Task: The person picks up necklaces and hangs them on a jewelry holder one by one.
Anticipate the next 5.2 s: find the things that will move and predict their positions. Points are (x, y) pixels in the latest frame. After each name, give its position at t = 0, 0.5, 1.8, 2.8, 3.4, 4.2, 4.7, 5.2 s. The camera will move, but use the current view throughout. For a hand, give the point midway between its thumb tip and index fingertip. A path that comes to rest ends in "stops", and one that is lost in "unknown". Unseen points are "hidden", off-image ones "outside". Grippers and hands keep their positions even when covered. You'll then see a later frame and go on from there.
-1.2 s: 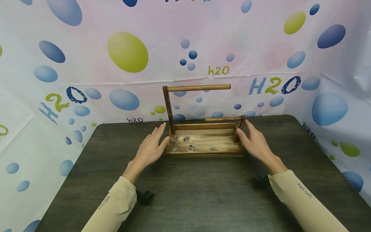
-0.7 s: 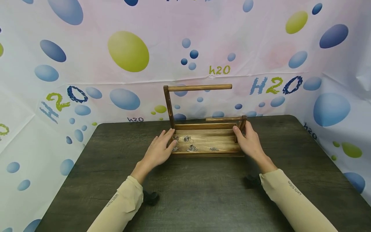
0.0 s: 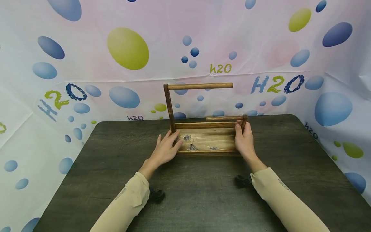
thin silver necklace with ring pendant: (187, 137) (187, 137) (187, 137) (189, 136) (188, 137) (189, 134) (190, 130) (194, 128)
left hand: (181, 135) (185, 135) (188, 136) (188, 137) (187, 132) (186, 121) (188, 115) (192, 106)

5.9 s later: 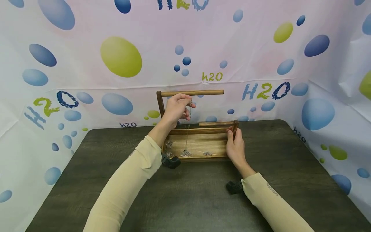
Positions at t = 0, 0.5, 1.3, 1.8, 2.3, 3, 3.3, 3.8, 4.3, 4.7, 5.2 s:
thin silver necklace with ring pendant: (188, 128) (195, 117) (209, 108) (217, 106) (221, 105) (221, 105) (218, 104) (212, 104) (204, 104) (194, 105) (184, 105)
left hand: (191, 99) (201, 90) (213, 81) (221, 79) (228, 78) (228, 77) (224, 77) (217, 77) (206, 76) (195, 76) (182, 75)

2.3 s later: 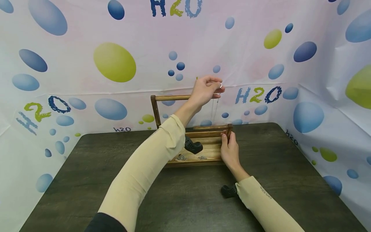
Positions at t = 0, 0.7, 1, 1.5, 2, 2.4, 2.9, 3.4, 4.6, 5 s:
thin silver necklace with ring pendant: (215, 109) (215, 108) (212, 108) (206, 108) (198, 108) (188, 109) (178, 109) (172, 110) (168, 112) (168, 112)
left hand: (221, 82) (221, 81) (218, 81) (210, 81) (200, 81) (189, 80) (176, 80) (166, 80) (164, 100) (168, 113)

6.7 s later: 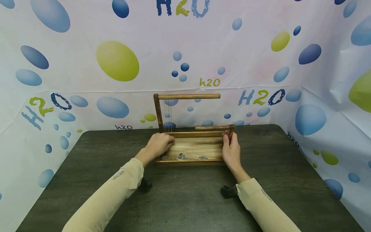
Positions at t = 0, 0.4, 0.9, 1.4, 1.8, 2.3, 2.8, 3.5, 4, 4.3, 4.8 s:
left hand: (173, 144) (172, 146) (168, 149) (167, 150) (167, 150) (168, 151) (168, 150) (167, 151) (168, 150) (168, 149) (169, 140)

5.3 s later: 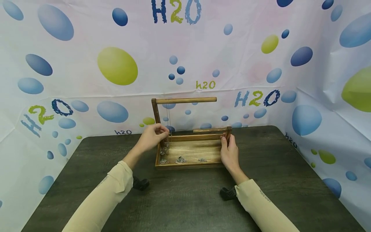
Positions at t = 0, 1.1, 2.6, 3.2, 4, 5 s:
silver link chain necklace: (165, 146) (168, 140) (177, 132) (177, 127) (184, 122) (189, 119)
left hand: (168, 133) (170, 119) (180, 105) (183, 100) (189, 95) (194, 92)

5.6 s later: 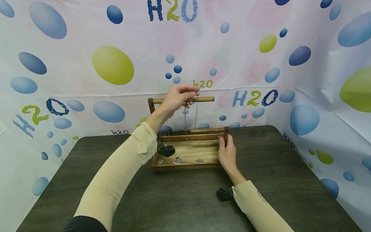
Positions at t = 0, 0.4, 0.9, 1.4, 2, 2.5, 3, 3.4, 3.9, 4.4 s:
silver link chain necklace: (191, 119) (196, 118) (201, 119) (206, 119) (209, 118) (207, 117) (206, 116) (205, 115) (199, 115) (194, 116)
left hand: (197, 91) (203, 92) (209, 93) (215, 93) (217, 92) (215, 91) (211, 91) (209, 89) (205, 89) (197, 89)

